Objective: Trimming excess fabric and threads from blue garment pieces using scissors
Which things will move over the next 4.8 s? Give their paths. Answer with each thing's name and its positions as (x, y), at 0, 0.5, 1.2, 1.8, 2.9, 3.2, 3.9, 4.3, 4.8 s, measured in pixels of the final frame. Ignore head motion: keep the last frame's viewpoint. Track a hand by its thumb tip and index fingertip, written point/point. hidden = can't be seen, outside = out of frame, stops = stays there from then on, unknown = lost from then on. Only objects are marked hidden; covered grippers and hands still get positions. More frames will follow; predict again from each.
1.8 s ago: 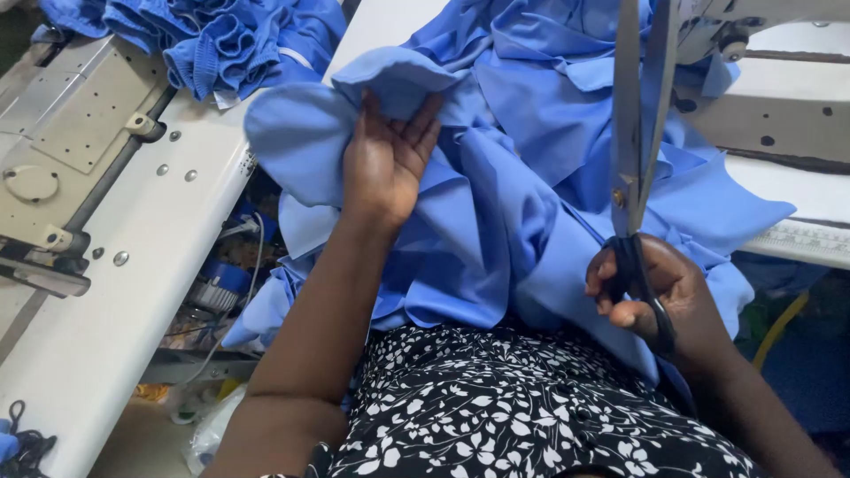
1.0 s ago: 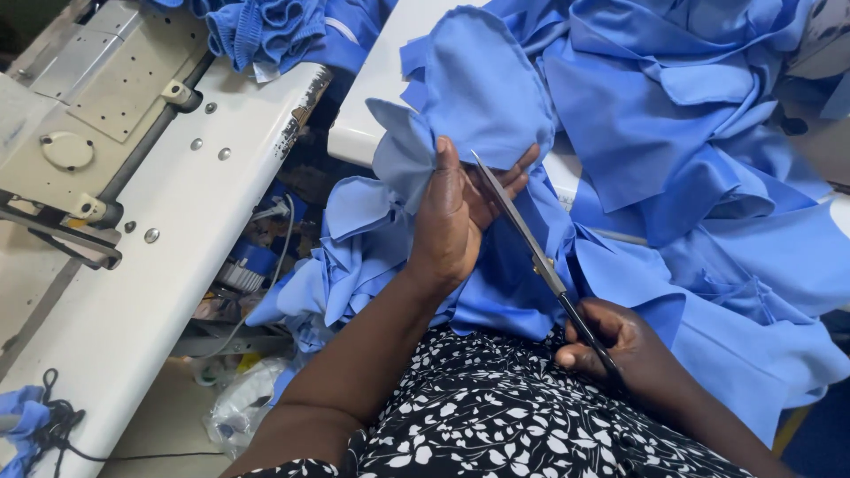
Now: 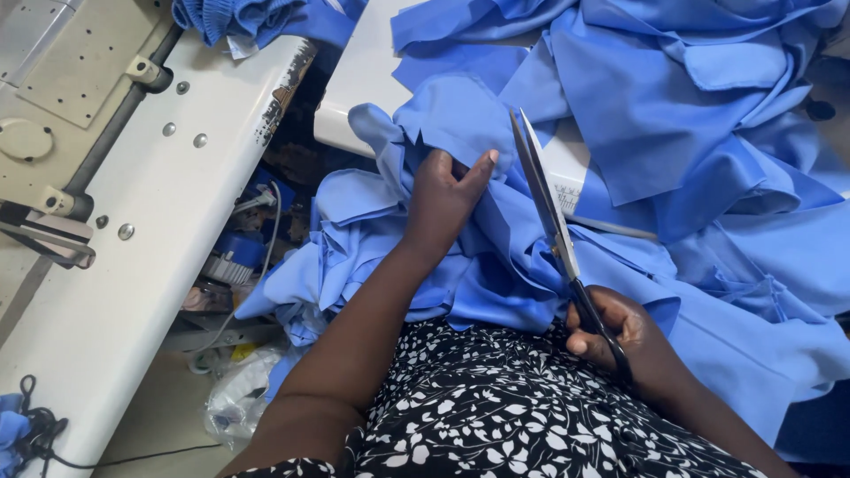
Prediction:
large black-handled scissors: (563, 250) (564, 250) (553, 256) (551, 254) outside (768, 250) (609, 266) (563, 261) (562, 254)
blue garment piece with pockets: (545, 232) (555, 237) (567, 223) (569, 227) (607, 230) (626, 232) (596, 235) (592, 232) (588, 233)
left hand: (493, 156)/(457, 184) (510, 132)/(509, 169) (469, 123)/(496, 129) (479, 128)/(503, 143) (511, 193)/(497, 217) (509, 242)/(481, 260) (511, 140)/(508, 151) (471, 124)/(509, 124) (478, 134)/(516, 138)
right hand: (566, 343)/(574, 327) (569, 342)/(573, 330) (561, 340)/(576, 338) (547, 335)/(562, 327) (752, 242)/(801, 219) unknown

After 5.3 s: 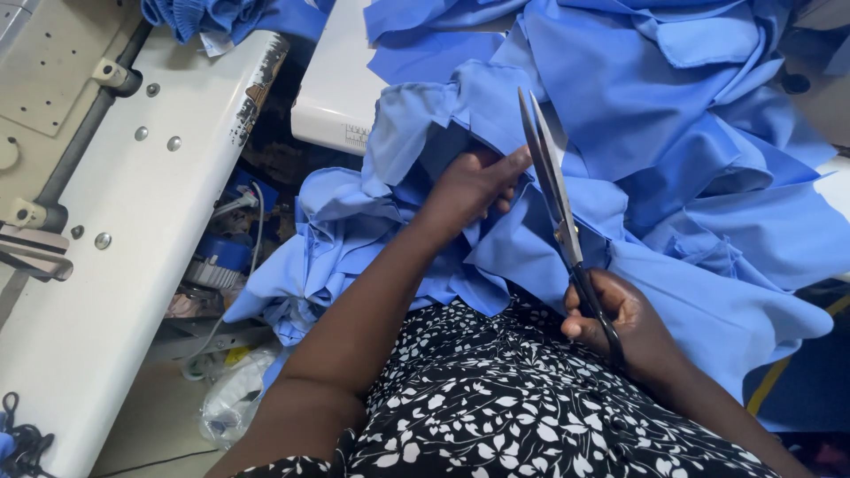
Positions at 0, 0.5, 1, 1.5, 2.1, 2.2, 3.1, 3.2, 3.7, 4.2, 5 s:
large black-handled scissors: (567, 236) (550, 255) (560, 242) (577, 233) (547, 249) (546, 251) (543, 239) (557, 238) (568, 244) (552, 242) (638, 201)
blue garment piece with pockets: (564, 219) (568, 197) (575, 197) (557, 196) (566, 204) (564, 209) (560, 204) (568, 204) (564, 190) (553, 191) (509, 197)
left hand: (529, 150)/(516, 187) (449, 101)/(486, 105) (462, 120)/(519, 117) (524, 138)/(520, 153) (474, 96)/(475, 126) (466, 97)/(467, 129) (453, 119)/(481, 136) (461, 118)/(482, 133) (464, 74)/(495, 104) (464, 108)/(514, 118) (393, 108)/(439, 107)
right hand: (556, 337)/(568, 312) (559, 344)/(564, 327) (553, 326)/(568, 317) (561, 329)/(572, 308) (552, 339)/(565, 323) (551, 337)/(564, 322) (540, 318)/(560, 315) (548, 323)/(565, 313) (563, 331)/(578, 319) (552, 330)/(563, 315) (590, 289)/(611, 258)

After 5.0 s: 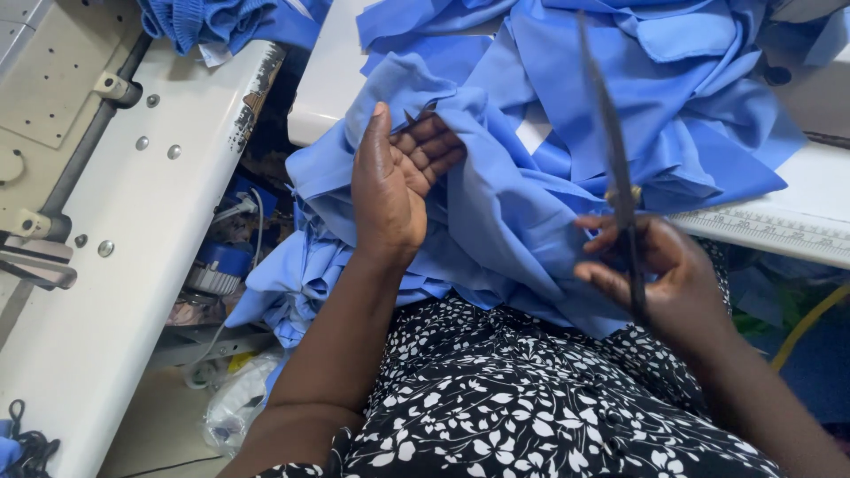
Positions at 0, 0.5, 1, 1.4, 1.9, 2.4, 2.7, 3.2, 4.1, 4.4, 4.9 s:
large black-handled scissors: (623, 193) (529, 191) (794, 132) (640, 207) (544, 247) (532, 234) (554, 224) (544, 242) (557, 228) (563, 228) (553, 233)
blue garment piece with pockets: (498, 193) (450, 229) (557, 205) (546, 210) (543, 198) (533, 194) (523, 196) (542, 187) (518, 193) (525, 195) (515, 174)
left hand: (383, 109)/(428, 108) (305, 130)/(339, 126) (468, 93)/(476, 124) (442, 113)/(464, 110) (432, 119)/(489, 111) (429, 116)/(471, 134) (466, 120)/(474, 138) (424, 90)/(473, 79) (489, 122)/(480, 143) (498, 101)/(490, 132) (465, 120)/(479, 147)
right hand: (580, 280)/(599, 250) (547, 252)/(552, 233) (701, 237)/(734, 212) (614, 299)/(612, 277) (560, 326)/(574, 320) (537, 315)/(557, 313) (554, 320)/(565, 299) (555, 325)/(566, 315) (549, 314)/(561, 302) (559, 319)/(567, 299) (551, 333)/(560, 306)

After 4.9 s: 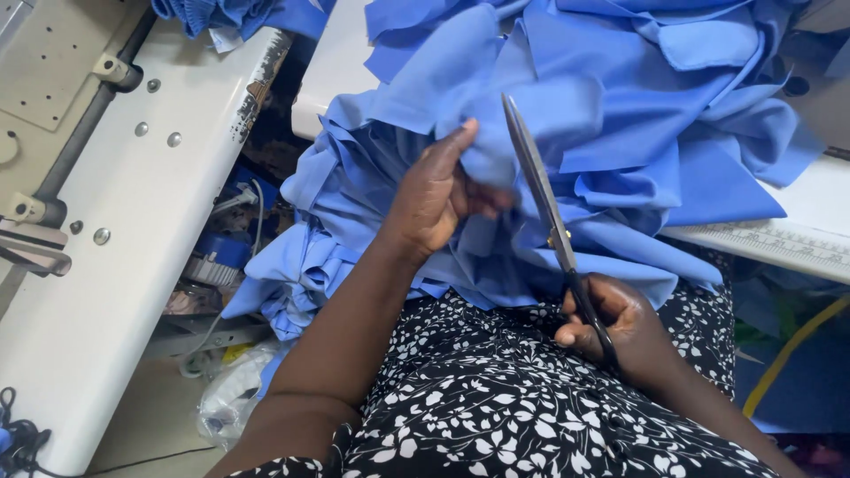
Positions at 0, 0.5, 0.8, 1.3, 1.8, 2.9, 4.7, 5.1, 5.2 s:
large black-handled scissors: (559, 239) (536, 245) (535, 244) (567, 234) (547, 236) (593, 222) hidden (844, 242) (766, 202)
blue garment piece with pockets: (525, 179) (531, 181) (530, 181) (523, 187) (520, 176) (527, 192) (695, 251) (595, 199) (580, 215)
left hand: (476, 122)/(488, 150) (438, 108)/(469, 149) (438, 109)/(463, 153) (534, 132)/(524, 171) (438, 98)/(500, 92) (538, 162)/(506, 176) (516, 202)/(532, 252) (428, 130)/(418, 150) (442, 143)/(424, 158)
right hand: (554, 340)/(563, 313) (541, 338)/(552, 317) (537, 330)/(554, 320) (559, 331)/(567, 307) (550, 321)/(560, 311) (568, 314)/(578, 292) unknown

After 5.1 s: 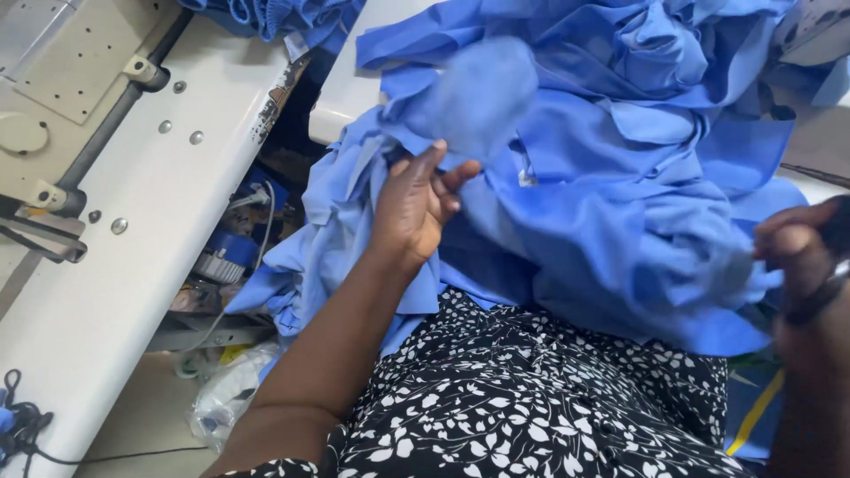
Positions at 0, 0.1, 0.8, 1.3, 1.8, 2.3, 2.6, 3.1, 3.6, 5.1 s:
large black-handled scissors: (830, 259) (758, 220) (548, 255) (535, 255) (525, 246) (554, 239) (548, 248) (540, 247) (545, 245) (801, 123)
blue garment piece with pockets: (598, 212) (583, 227) (596, 204) (584, 204) (580, 207) (586, 219) (586, 212) (572, 197) (575, 199) (483, 208)
left hand: (443, 143)/(431, 161) (455, 155)/(437, 168) (469, 118)/(483, 128) (424, 117)/(468, 152) (424, 126)/(495, 110) (514, 173)/(490, 187) (482, 127)/(478, 147) (459, 120)/(506, 115) (471, 122)/(494, 122) (343, 52)/(358, 49)
right hand: (749, 250)/(747, 244) (695, 283)/(683, 262) (557, 335)/(567, 325) (544, 332)/(556, 322) (532, 323)/(551, 319) (543, 324)/(553, 313) (549, 333)/(556, 318) (542, 329)/(557, 318) (539, 321)/(558, 319) (670, 234)/(681, 177)

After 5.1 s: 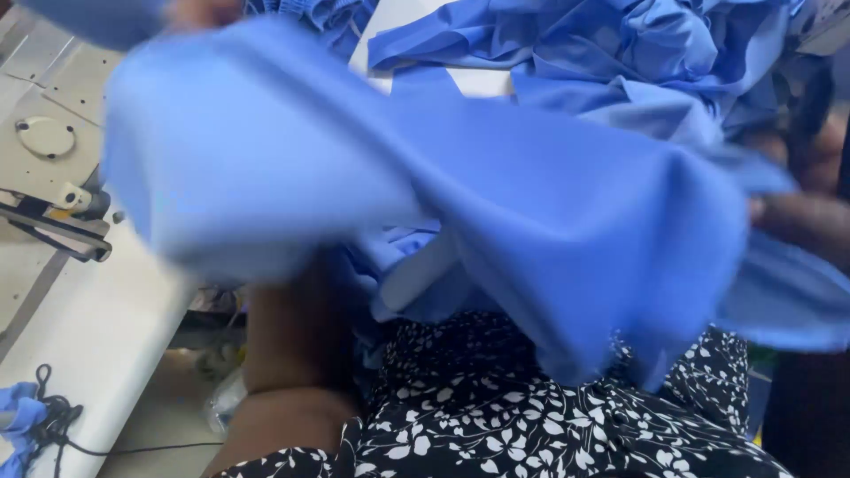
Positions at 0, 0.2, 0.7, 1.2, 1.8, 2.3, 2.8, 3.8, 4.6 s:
large black-handled scissors: (807, 106) (754, 80) (846, 176) (636, 124) (803, 53) (588, 141) (638, 132) (758, 125) (669, 58)
blue garment piece with pockets: (491, 199) (565, 201) (595, 210) (561, 193) (570, 190) (525, 199) (514, 204) (586, 211) (591, 207)
left hand: (353, 49)/(368, 46) (423, 126)/(423, 140) (491, 151)/(502, 169) (553, 175)/(542, 174) (449, 148)/(445, 120) (417, 147)/(412, 118) (438, 157)/(438, 135) (520, 132)/(548, 147) (546, 143)/(562, 168)
right hand: (678, 221)/(688, 165) (691, 154)/(719, 139) (779, 173)/(787, 174) (580, 228)/(607, 198) (684, 112)/(724, 103) (551, 228)/(572, 216) (591, 222)/(616, 205) (668, 229)/(720, 202) (609, 142)/(634, 147)

